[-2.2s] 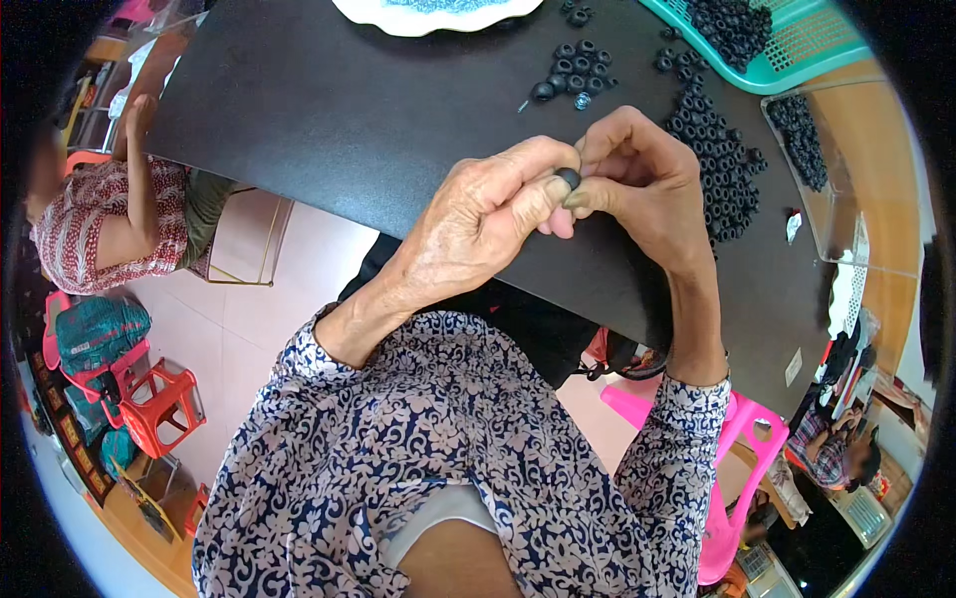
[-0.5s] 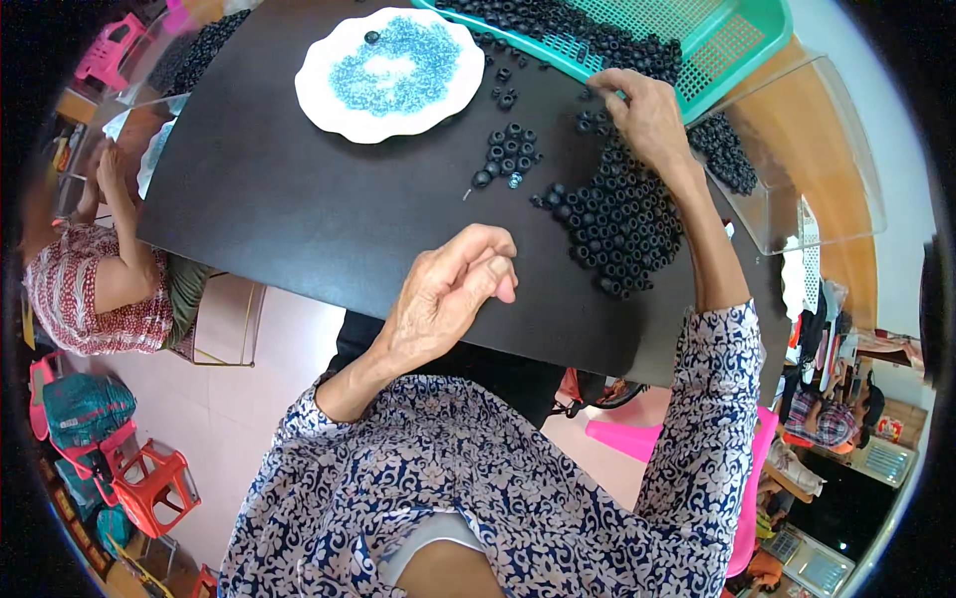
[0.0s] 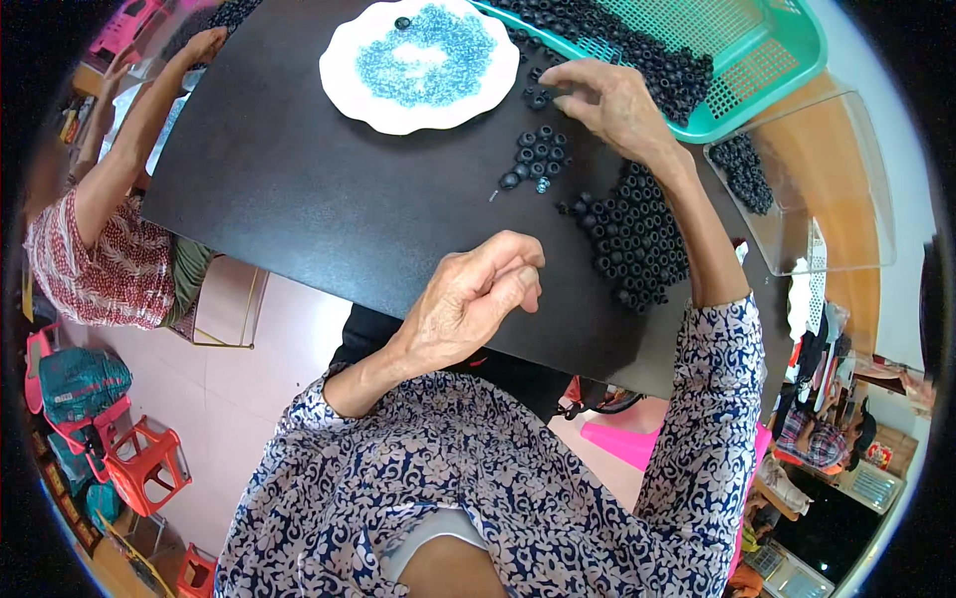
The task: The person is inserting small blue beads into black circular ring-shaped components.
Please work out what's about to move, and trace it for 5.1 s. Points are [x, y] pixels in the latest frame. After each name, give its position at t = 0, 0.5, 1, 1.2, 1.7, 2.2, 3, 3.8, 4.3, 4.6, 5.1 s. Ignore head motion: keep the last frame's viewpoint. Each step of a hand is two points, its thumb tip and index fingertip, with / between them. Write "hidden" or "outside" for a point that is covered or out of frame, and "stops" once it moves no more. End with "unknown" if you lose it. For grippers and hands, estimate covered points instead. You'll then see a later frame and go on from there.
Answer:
black rounded ring component: [559, 91] [538, 114] [524, 174] [508, 198] [496, 200] [484, 203] [480, 207] [483, 197] [488, 200] [487, 201] [484, 211]
left hand: [528, 272]/[538, 267] [530, 273]/[536, 264] [495, 204]/[506, 195] [497, 204]/[505, 189] [483, 200]/[502, 194] [477, 207]/[491, 204] [475, 214]/[484, 202] [474, 198]/[490, 194] [480, 208]/[494, 196] [475, 204]/[492, 195] [474, 209]/[488, 206]
right hand: [567, 97]/[555, 76] [556, 111]/[556, 98] [538, 187]/[531, 154] [522, 213]/[520, 181] [512, 218]/[502, 186] [479, 48]/[471, 39] [476, 64]/[464, 58] [505, 211]/[503, 190] [507, 209]/[505, 195] [513, 201]/[503, 182] [502, 230]/[501, 217]

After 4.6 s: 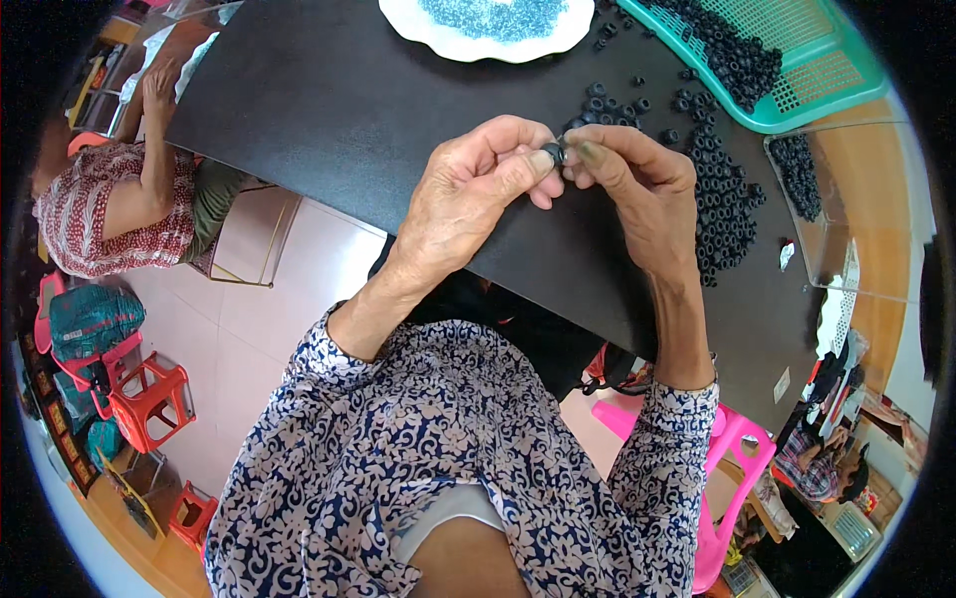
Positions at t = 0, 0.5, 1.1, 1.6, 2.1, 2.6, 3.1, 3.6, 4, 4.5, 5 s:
black rounded ring component: [553, 154] [548, 164] [553, 165] [554, 164] [555, 163] [557, 164] [551, 160] [556, 157] [561, 166] stops
small black ring insert: hidden hidden hidden hidden hidden hidden [606, 78] [579, 173] [575, 178] stops
left hand: [540, 154]/[558, 148] [538, 161]/[553, 160] [541, 163]/[560, 164] [542, 161]/[559, 166] [547, 164]/[561, 160] [549, 163]/[563, 162] [542, 160]/[557, 156] [544, 156]/[562, 155] [555, 168]/[568, 161] [558, 172]/[569, 171] [565, 173]/[574, 166]
right hand: [580, 158]/[571, 136] [565, 188]/[566, 173] [657, 75]/[647, 55] [638, 66]/[629, 52] [626, 73]/[615, 53] [613, 78]/[598, 60] [610, 91]/[613, 74] [586, 184]/[594, 160] [576, 197]/[586, 170] [583, 190]/[585, 172] [584, 196]/[588, 176]

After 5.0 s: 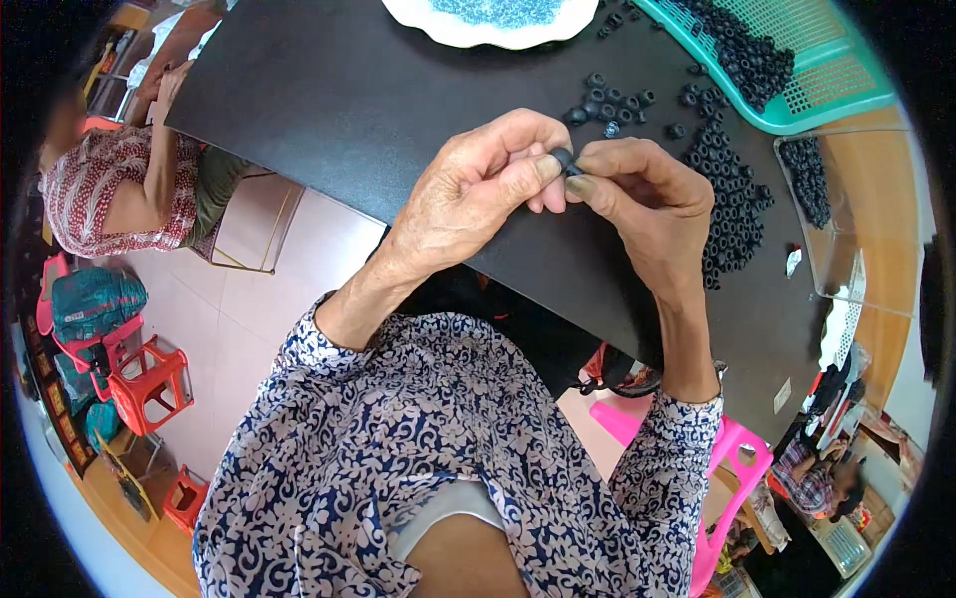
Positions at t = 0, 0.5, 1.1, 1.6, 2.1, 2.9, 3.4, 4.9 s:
black rounded ring component: [560, 157] [566, 167] [564, 162] [567, 164] [570, 172] [570, 185] [569, 164] hidden
left hand: [558, 161]/[569, 155] [565, 172]/[574, 162] [556, 157]/[568, 167] [558, 163]/[569, 167] [559, 169]/[574, 171] [571, 195]/[581, 190] [560, 163]/[575, 170] [555, 154]/[571, 160]
right hand: [579, 187]/[584, 166] [576, 192]/[587, 177] [581, 188]/[594, 172] [579, 191]/[590, 173] [579, 197]/[590, 160] [568, 199]/[595, 181] [587, 179]/[591, 157] [807, 149]/[804, 142]

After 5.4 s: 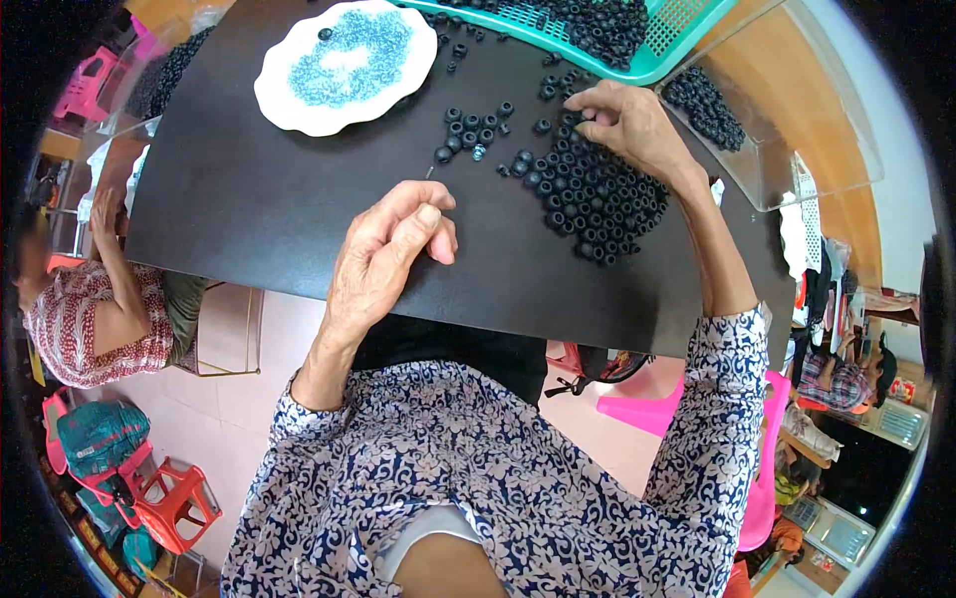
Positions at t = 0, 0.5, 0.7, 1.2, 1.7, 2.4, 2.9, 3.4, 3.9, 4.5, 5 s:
black rounded ring component: [572, 118] [572, 118] [562, 120] [500, 161] [459, 187] [433, 202] stops
left hand: [433, 205]/[451, 209] [434, 207]/[454, 207] [434, 207]/[455, 208] [451, 191]/[467, 192] [454, 191]/[463, 185] [429, 215]/[436, 201] [429, 217]/[431, 198] stops
right hand: [589, 124]/[574, 101] [583, 125]/[572, 103] [578, 125]/[567, 103] [523, 173]/[513, 146] [489, 194]/[476, 168] [381, 40]/[373, 35] [379, 38]/[373, 32] [380, 48]/[373, 42] [378, 51]/[367, 44] [381, 34]/[379, 25] [386, 48]/[385, 38]

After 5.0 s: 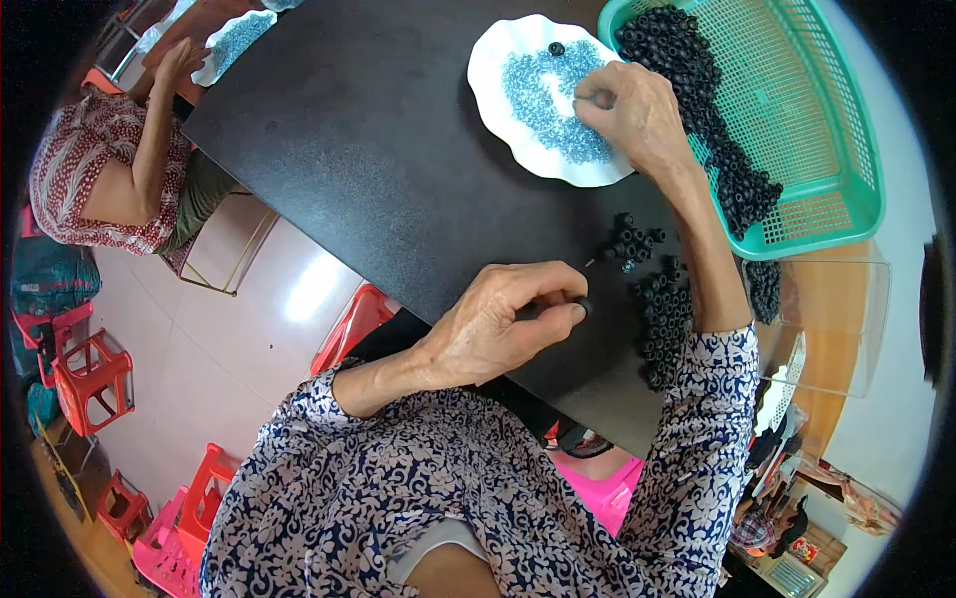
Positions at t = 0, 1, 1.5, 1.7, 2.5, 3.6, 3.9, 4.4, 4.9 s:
black rounded ring component: [583, 306] [588, 268] [592, 274] [594, 276] [595, 281] [584, 282] [589, 284] [593, 283] [600, 301]
small black ring insert: hidden hidden hidden hidden hidden hidden [687, 259] [651, 283] [599, 300]
left hand: [573, 318]/[578, 299] [581, 273]/[590, 266] unknown
right hand: [589, 104]/[591, 92] [614, 283]/[617, 262] [609, 293]/[616, 275] [608, 292]/[615, 275] [600, 300]/[608, 281] [692, 274]/[691, 264] [695, 266]/[698, 252] [657, 293]/[666, 283] [597, 307]/[611, 296]

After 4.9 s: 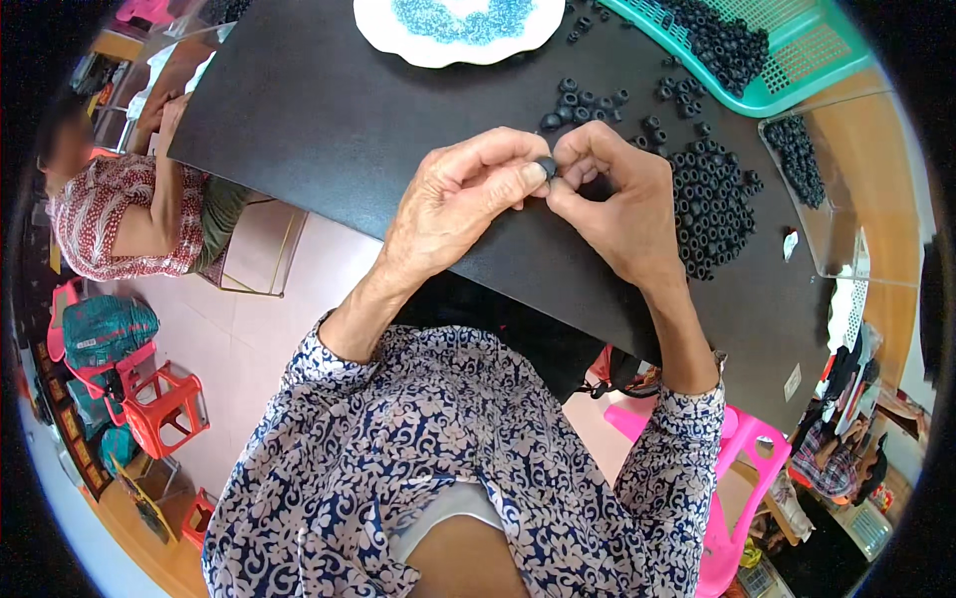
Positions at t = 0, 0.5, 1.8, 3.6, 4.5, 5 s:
black rounded ring component: [544, 167] [538, 164] [540, 164] [533, 169] [510, 197] [520, 199]
small black ring insert: [554, 173] [549, 174] [551, 177] [542, 182] [516, 209] hidden
left hand: [538, 171]/[546, 167] [530, 166]/[542, 160] [534, 168]/[545, 158] [525, 162]/[538, 173] [499, 191]/[527, 192] [509, 200]/[532, 202]
right hand: [557, 184]/[565, 165] [557, 191]/[557, 169] [557, 198]/[563, 174] [545, 206]/[556, 180] [516, 224]/[516, 181] [525, 219]/[528, 184]

